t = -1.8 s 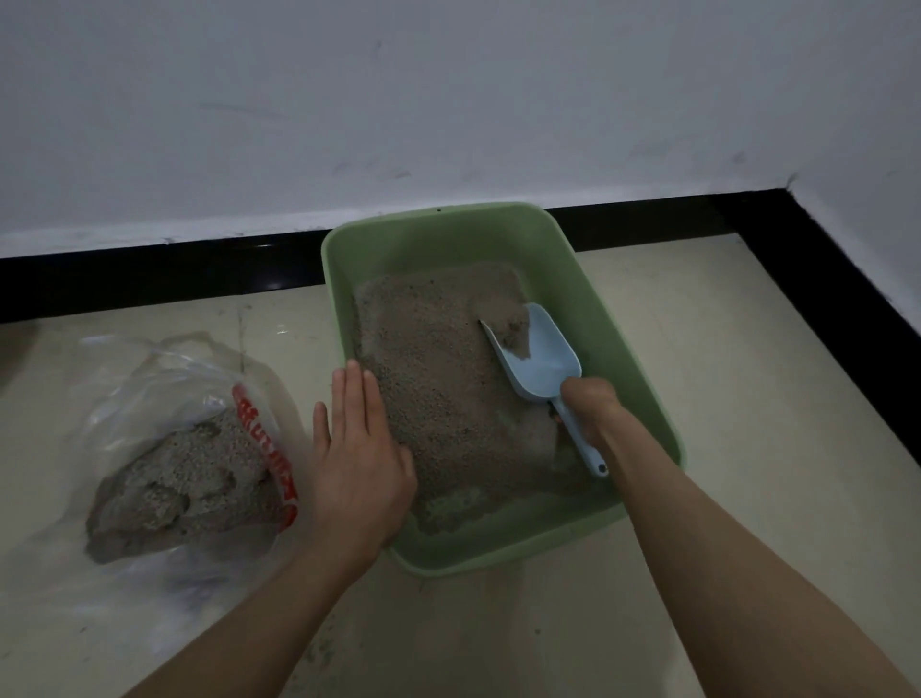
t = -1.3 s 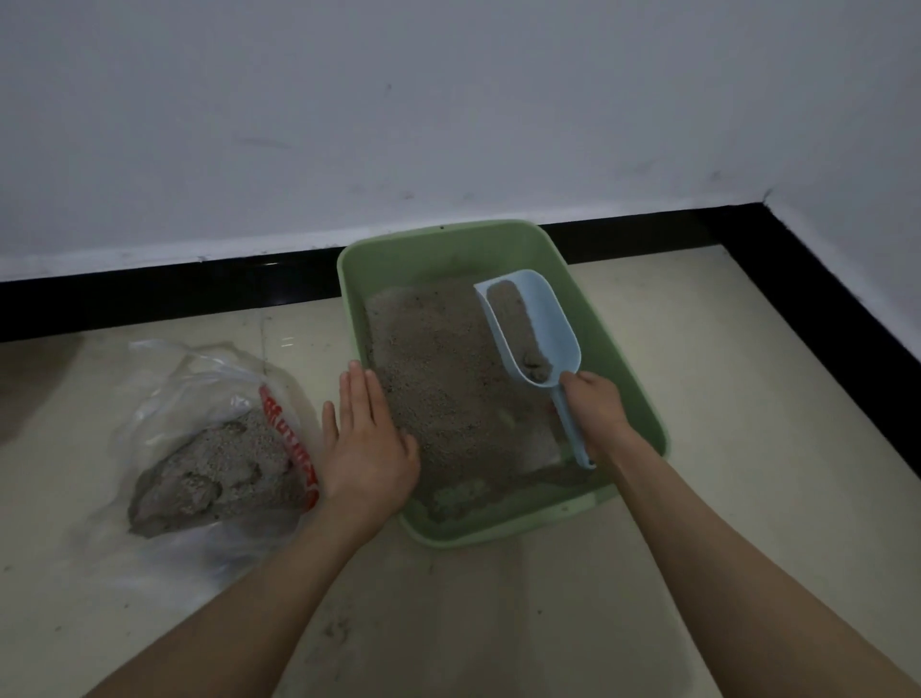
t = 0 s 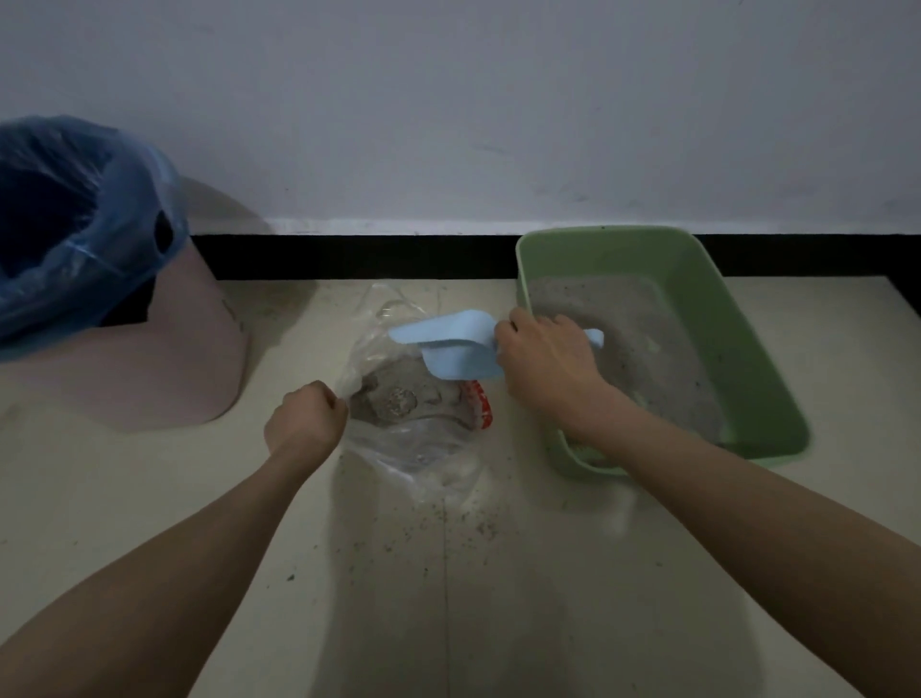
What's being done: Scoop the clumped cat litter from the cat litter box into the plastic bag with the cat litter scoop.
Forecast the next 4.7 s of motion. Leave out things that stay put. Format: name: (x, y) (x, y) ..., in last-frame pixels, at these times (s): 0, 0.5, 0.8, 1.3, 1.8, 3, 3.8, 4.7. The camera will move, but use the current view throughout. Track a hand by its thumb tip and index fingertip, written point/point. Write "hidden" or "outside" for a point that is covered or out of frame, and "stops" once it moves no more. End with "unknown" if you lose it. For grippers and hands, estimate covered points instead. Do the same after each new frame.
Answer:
light blue litter scoop: (472, 345) (724, 379) (758, 428) (701, 381) (683, 356) (459, 355) (493, 338) (679, 400)
clear plastic bag with red print: (414, 403) (404, 387) (404, 387) (404, 387) (404, 387) (410, 405) (418, 398) (405, 384)
left hand: (334, 400)/(331, 409) (482, 381)/(476, 372) (573, 375)/(555, 334) (565, 358)/(543, 315) (559, 361)/(540, 316) (346, 397)/(324, 387) (358, 376)/(350, 379) (544, 361)/(528, 332)
right hand: (506, 344)/(499, 331) (752, 387)/(752, 398) (789, 435)/(779, 440) (718, 387)/(713, 393) (693, 386)/(684, 387) (503, 351)/(509, 376) (537, 334)/(549, 353) (717, 390)/(735, 399)

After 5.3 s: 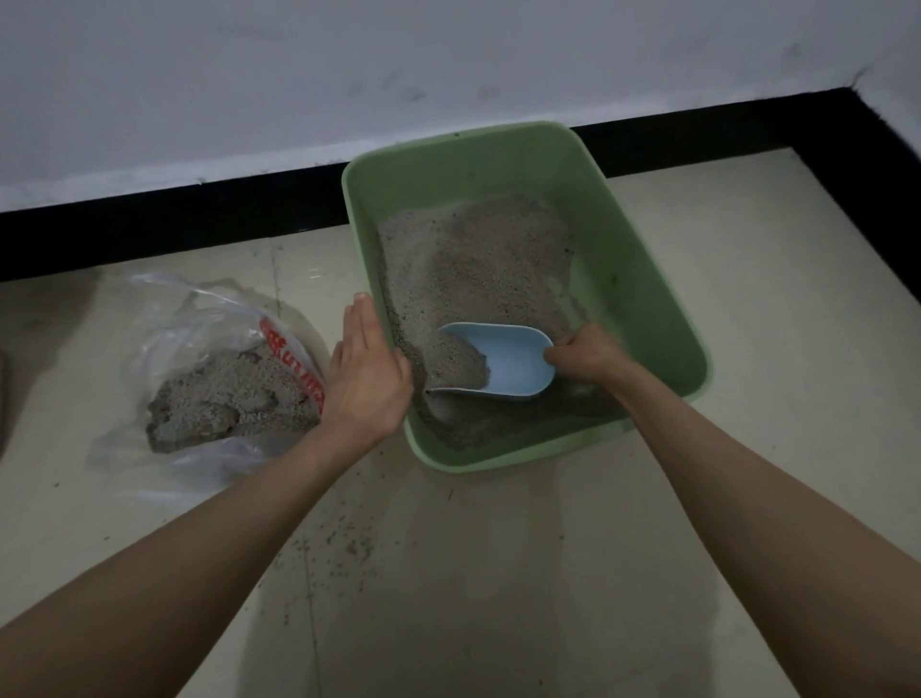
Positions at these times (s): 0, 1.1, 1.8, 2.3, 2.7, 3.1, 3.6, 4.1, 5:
light blue litter scoop: (501, 360) (501, 288) (245, 367) (220, 325) (433, 271) (506, 370) (463, 331) (521, 294) (446, 218)
clear plastic bag with red print: (227, 396) (227, 396) (244, 415) (230, 414) (216, 397) stops
left hand: (396, 345)/(361, 290) (388, 349)/(368, 298) (109, 443)/(100, 432) (104, 428)/(108, 432) (208, 384)/(210, 370) (364, 357)/(342, 316) (390, 336)/(360, 295) stops
right hand: (552, 357)/(570, 361) (560, 318)/(563, 330) (289, 332)/(307, 355) (312, 356)/(292, 324) (499, 266)/(515, 307) (556, 365)/(574, 378) (495, 333)/(508, 337) (559, 286)/(577, 294) (492, 230)/(493, 202)

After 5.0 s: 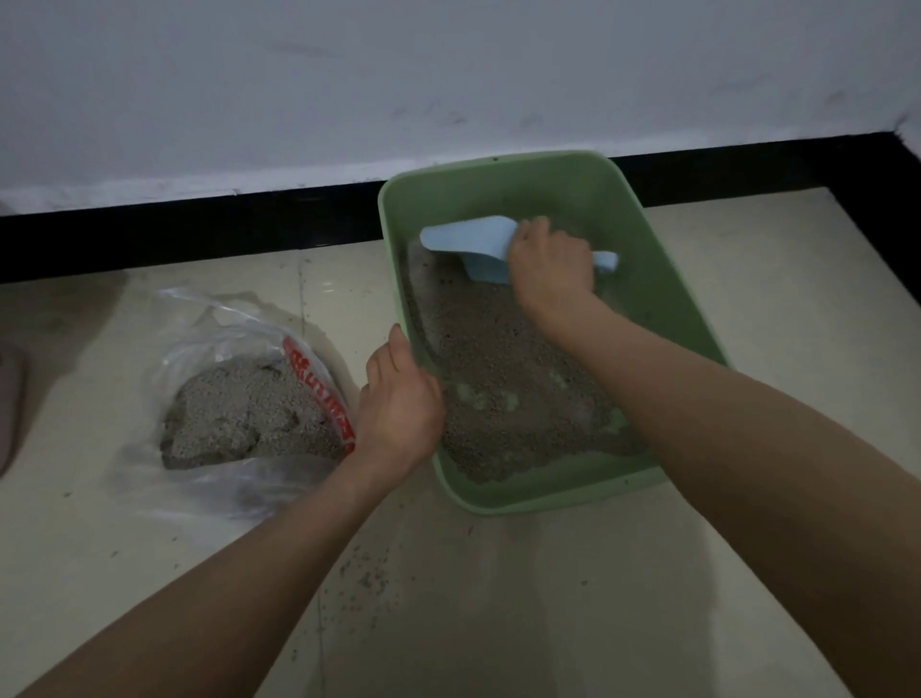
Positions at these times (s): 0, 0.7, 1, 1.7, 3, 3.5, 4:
light blue litter scoop: (484, 245) (555, 367) (603, 261) (593, 372) (508, 365) (496, 302) (592, 326)
right hand: (531, 260)/(532, 231) (629, 346)/(566, 310) (661, 283)/(642, 219) (654, 373)/(613, 342) (544, 354)/(568, 378) (534, 309)/(532, 323) (638, 325)/(660, 362)

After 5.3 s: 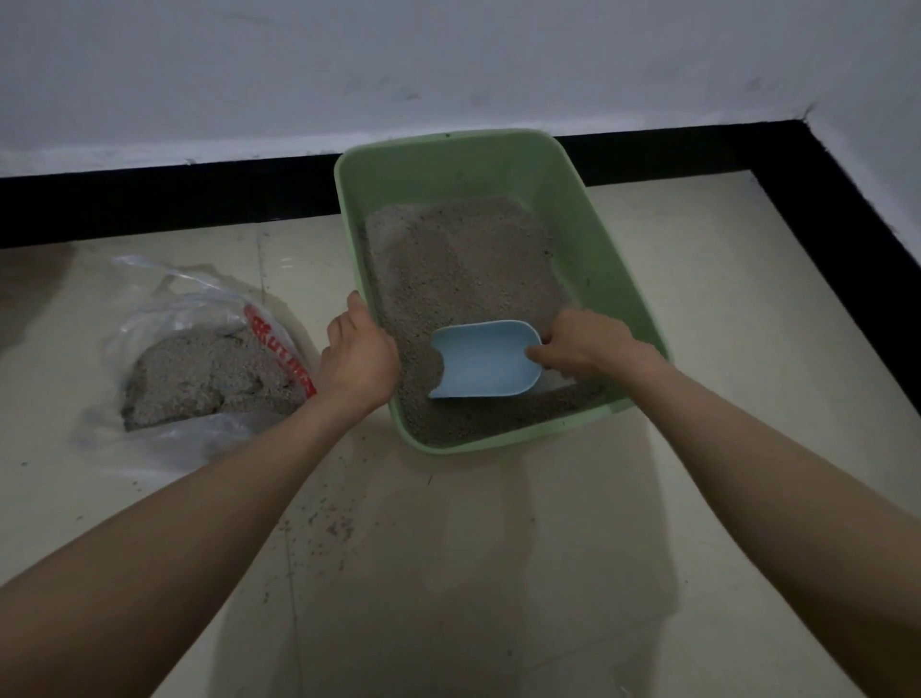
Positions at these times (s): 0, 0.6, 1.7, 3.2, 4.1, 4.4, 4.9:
light blue litter scoop: (494, 358) (498, 310) (202, 342) (419, 231) (445, 287) (526, 197) (493, 274)
clear plastic bag with red print: (206, 374) (206, 374) (189, 392) (208, 378) stops
left hand: (375, 332)/(346, 292) (379, 327)/(344, 284) (189, 450)/(187, 466) (374, 316)/(348, 269) (376, 313)/(348, 267) (372, 316)/(353, 275) (374, 315)/(353, 273)
right hand: (528, 347)/(558, 366) (544, 333)/(548, 353) (257, 323)/(261, 314) (446, 236)/(460, 235) (486, 281)/(491, 270) (563, 214)/(570, 203) (540, 298)/(530, 288)

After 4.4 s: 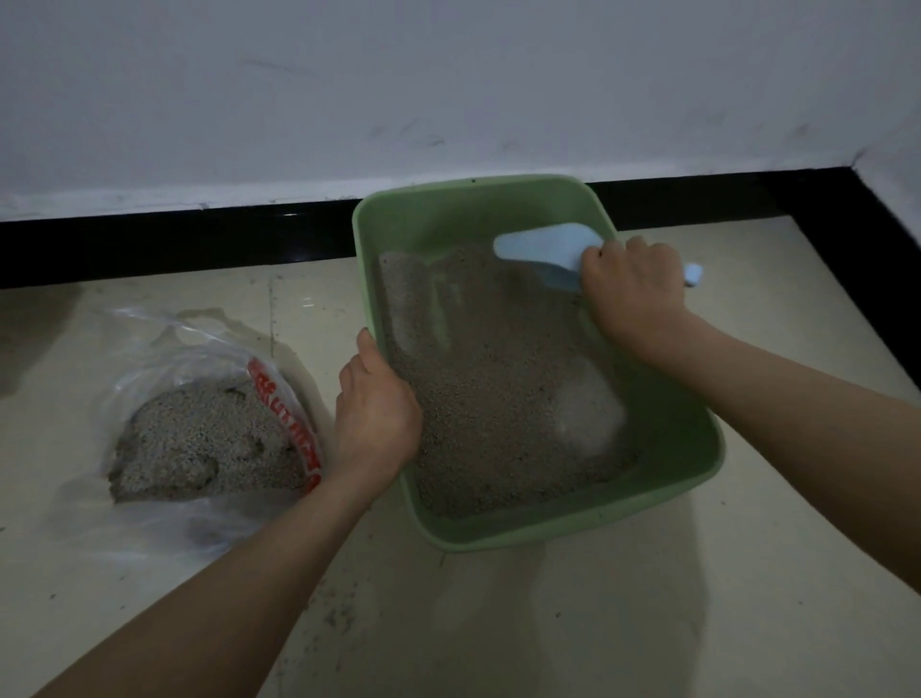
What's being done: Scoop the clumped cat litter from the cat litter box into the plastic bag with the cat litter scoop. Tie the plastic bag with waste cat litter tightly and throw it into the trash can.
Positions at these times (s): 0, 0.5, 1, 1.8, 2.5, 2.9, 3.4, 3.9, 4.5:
light blue litter scoop: (558, 252) (521, 336) (589, 268) (579, 359) (701, 386) (772, 561) (753, 585) (745, 615) (745, 615)
clear plastic bag with red print: (206, 439) (206, 439) (206, 439) (206, 439) (206, 439) (206, 439) (206, 439) (206, 439) (196, 455)
left hand: (386, 378)/(367, 331) (389, 376)/(368, 328) (387, 377)/(370, 329) (389, 388)/(355, 322) (429, 497)/(406, 413) (426, 547)/(427, 454) (415, 593)/(419, 466) (93, 452)/(30, 400) (101, 470)/(84, 471)
right hand: (600, 273)/(607, 260) (573, 365)/(561, 351) (620, 309)/(622, 296) (610, 371)/(632, 386) (710, 443)/(753, 429) (756, 602)/(773, 610) (691, 640)/(724, 621) (279, 546)/(301, 564) (278, 492)/(261, 490)

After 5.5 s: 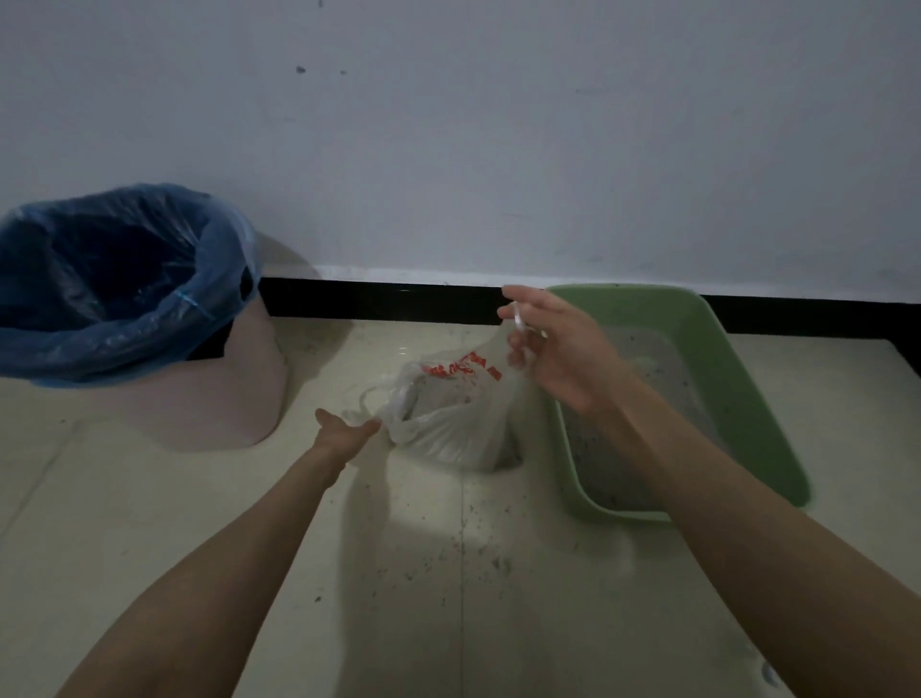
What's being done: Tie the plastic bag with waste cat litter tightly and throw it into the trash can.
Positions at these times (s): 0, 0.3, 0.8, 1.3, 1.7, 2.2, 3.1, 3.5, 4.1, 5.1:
clear plastic bag with red print: (453, 410) (458, 411) (461, 390) (451, 411) (468, 415) (439, 424) (448, 445) (449, 447) (456, 455) (458, 455)
left hand: (378, 417)/(314, 414) (393, 395)/(389, 398) (426, 263)/(425, 277) (458, 339)/(437, 284) (497, 344)/(501, 344) (445, 314)/(456, 333) (407, 315)/(444, 307) (420, 360)/(417, 366) (408, 374)/(418, 355) (439, 353)/(471, 387)
right hand: (513, 311)/(499, 292) (530, 324)/(519, 307) (524, 263)/(517, 262) (518, 258)/(490, 270) (546, 254)/(511, 270) (435, 354)/(418, 366) (410, 403)/(411, 409) (431, 363)/(451, 390) (473, 385)/(468, 395) (479, 383)/(465, 375)

